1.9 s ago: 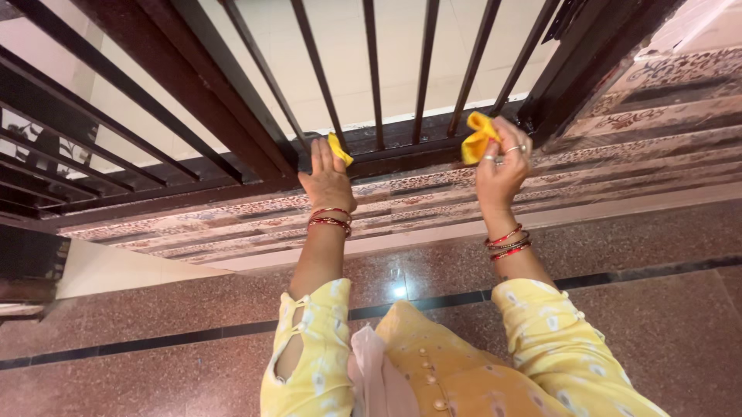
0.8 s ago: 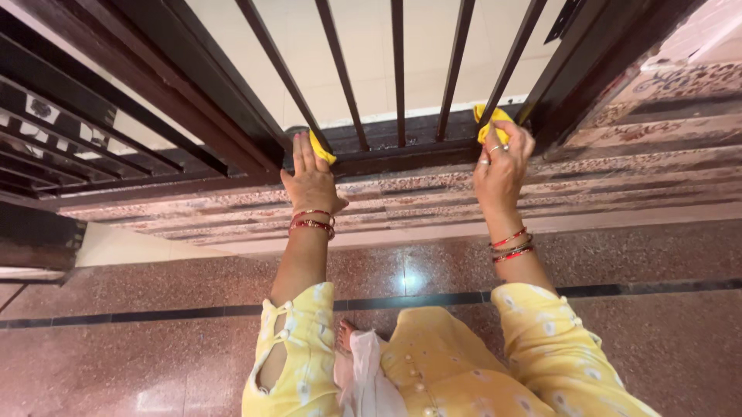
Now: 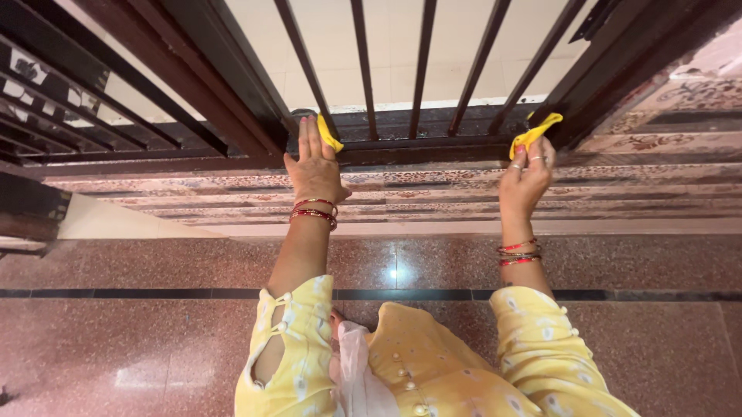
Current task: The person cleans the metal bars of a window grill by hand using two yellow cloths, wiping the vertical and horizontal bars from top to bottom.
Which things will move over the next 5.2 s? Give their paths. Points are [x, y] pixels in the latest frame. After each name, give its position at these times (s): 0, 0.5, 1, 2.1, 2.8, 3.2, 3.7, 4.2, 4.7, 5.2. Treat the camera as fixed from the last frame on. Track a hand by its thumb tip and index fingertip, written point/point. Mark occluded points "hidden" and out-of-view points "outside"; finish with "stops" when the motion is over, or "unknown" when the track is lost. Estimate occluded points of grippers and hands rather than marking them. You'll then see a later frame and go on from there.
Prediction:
yellow cloth: [328, 134] [327, 135] [338, 139] [313, 123] [344, 136] [367, 124] [355, 118] [362, 120] [359, 119] [349, 112]
yellow cloth: [534, 133] [476, 144] [375, 140] [377, 125] [384, 119] [400, 122] [393, 119] [441, 109] [410, 112] [356, 73]
left hand: [351, 195]/[320, 127] [349, 194]/[319, 132] [341, 173]/[330, 139] [320, 139]/[306, 119] [349, 146]/[345, 143] [375, 153]/[369, 129] [360, 143]/[360, 133] [359, 138]/[361, 132] [361, 140]/[363, 133] [372, 136]/[363, 119]
right hand: [523, 146]/[532, 130] [463, 169]/[462, 152] [377, 174]/[360, 152] [371, 176]/[357, 126] [376, 174]/[362, 125] [366, 177]/[366, 127] [384, 166]/[387, 156] [442, 130]/[448, 100] [412, 130]/[421, 104] [360, 84]/[363, 61]

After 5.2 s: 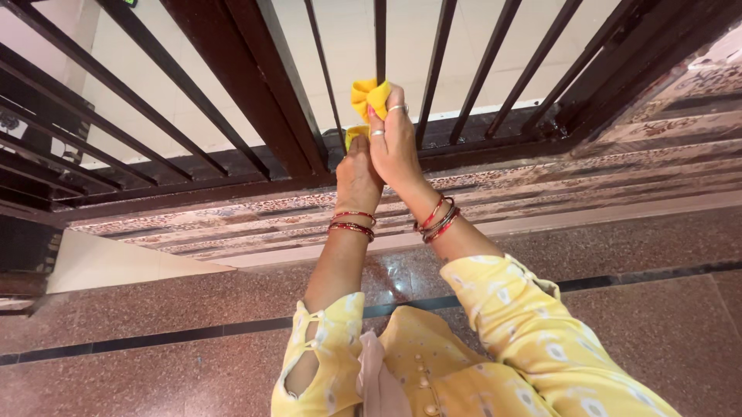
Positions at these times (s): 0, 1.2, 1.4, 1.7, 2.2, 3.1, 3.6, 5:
yellow cloth: [370, 97] [442, 116] [474, 134] [501, 69] [477, 110] [515, 107] [612, 93] [488, 124]
left hand: [379, 154]/[369, 140] [359, 159]/[354, 146] [356, 158]/[353, 146] [356, 161]/[353, 148] [354, 159]/[348, 145] [355, 162]/[351, 148] [355, 164]/[351, 150] [359, 169]/[361, 149]
right hand: [375, 106]/[375, 86] [445, 129]/[453, 109] [476, 140]/[478, 125] [499, 89]/[518, 66] [478, 120]/[487, 105] [513, 116]/[538, 96] [590, 107]/[627, 91] [479, 155]/[483, 118]

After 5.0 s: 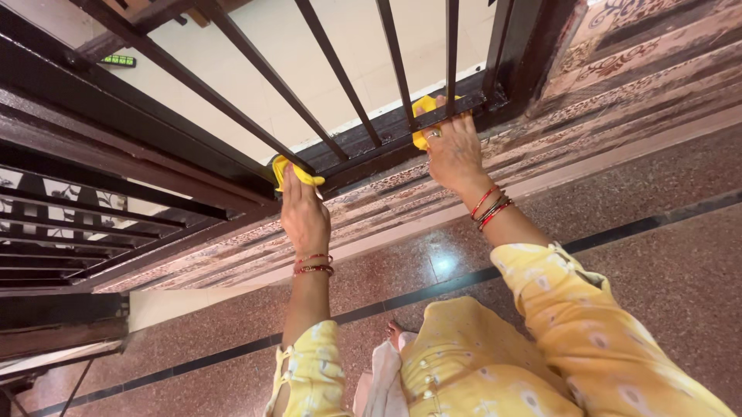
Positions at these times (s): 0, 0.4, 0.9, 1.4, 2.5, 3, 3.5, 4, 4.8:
yellow cloth: [293, 171] [311, 197] [374, 148] [308, 175] [288, 213] [308, 196] [312, 184] [307, 173] [304, 175]
yellow cloth: [428, 115] [431, 120] [423, 122] [425, 126] [427, 123] [425, 125] [424, 124] [385, 142] [420, 136]
left hand: [308, 193]/[304, 175] [326, 196]/[321, 191] [392, 173]/[396, 158] [330, 196]/[331, 183] [287, 217]/[276, 209] [336, 204]/[304, 191] [357, 205]/[318, 179] [365, 241]/[320, 175] [357, 233]/[311, 175]
right hand: [428, 148]/[420, 111] [421, 161]/[416, 118] [427, 177]/[422, 123] [424, 179]/[419, 118] [426, 177]/[422, 119] [423, 179]/[422, 122] [421, 178]/[420, 122] [376, 190]/[389, 163] [421, 159]/[421, 150]

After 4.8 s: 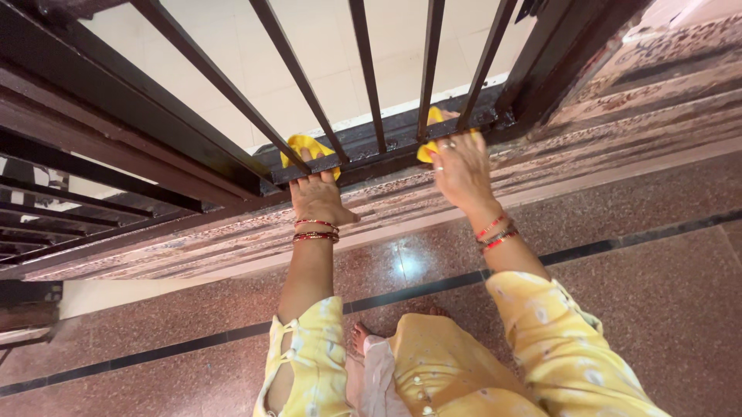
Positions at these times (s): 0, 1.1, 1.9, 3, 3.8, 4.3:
yellow cloth: [308, 152] [298, 153] [301, 153] [295, 150] [294, 193] [245, 166]
yellow cloth: [437, 127] [496, 105] [465, 136] [440, 120] [453, 113] [456, 114]
left hand: [358, 220]/[316, 153] [360, 214]/[314, 150] [366, 213]/[315, 150] [355, 207]/[310, 147] [300, 205]/[293, 193] [256, 173]/[269, 165]
right hand: [436, 151]/[436, 142] [500, 109]/[517, 92] [451, 157]/[452, 136] [418, 143]/[433, 121] [423, 141]/[447, 101] [424, 142]/[448, 101]

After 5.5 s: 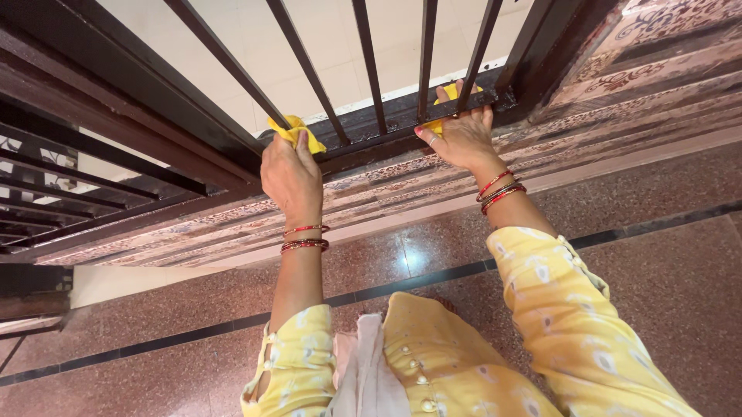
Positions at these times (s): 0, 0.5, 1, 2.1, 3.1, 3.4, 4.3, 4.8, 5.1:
yellow cloth: [449, 101] [449, 99] [438, 116] [380, 122] [426, 118] [443, 39] [520, 39] [472, 67] [473, 88]
left hand: [303, 130]/[294, 135] [293, 160]/[292, 145] [317, 150]/[309, 130] [324, 155]/[309, 133] [317, 154]/[304, 135] [317, 157]/[304, 138] [313, 158]/[300, 140] stops
right hand: [418, 130]/[440, 91] [420, 126]/[442, 91] [423, 144]/[421, 130] [388, 128]/[387, 106] [430, 123]/[431, 104] [434, 63]/[458, 25] [508, 60]/[536, 33] [474, 73]/[492, 50] [481, 101]/[490, 76]

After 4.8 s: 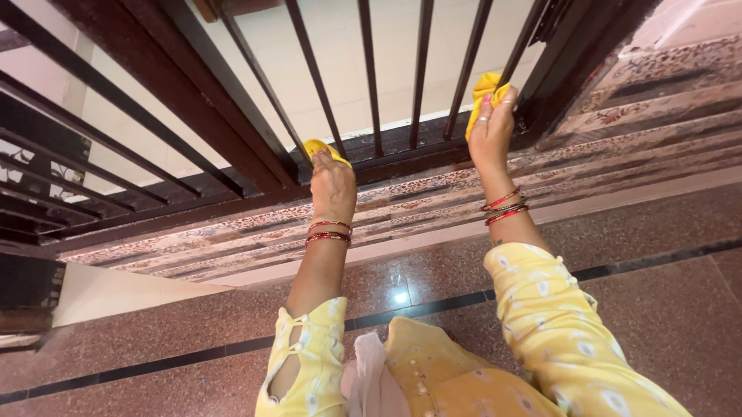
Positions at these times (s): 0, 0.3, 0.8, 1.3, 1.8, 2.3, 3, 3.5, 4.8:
yellow cloth: [322, 151] [321, 150] [321, 152] [321, 153] [315, 156] [326, 149] [319, 151] [334, 152] [353, 155]
yellow cloth: [486, 95] [484, 113] [535, 66] [510, 110] [472, 150] [367, 143] [368, 142] [370, 142] [361, 140]
left hand: [339, 171]/[328, 155] [339, 171]/[329, 157] [335, 173]/[327, 159] [334, 173]/[327, 159] [331, 174]/[325, 164] [344, 171]/[332, 155] [323, 172]/[314, 158] [343, 157]/[338, 161] [355, 165]/[351, 164]
right hand: [488, 99]/[502, 82] [492, 124]/[499, 104] [536, 72]/[559, 52] [514, 112]/[529, 96] [462, 172]/[467, 139] [366, 184]/[365, 176] [365, 185]/[364, 177] [362, 184]/[355, 164] [344, 190]/[338, 169]

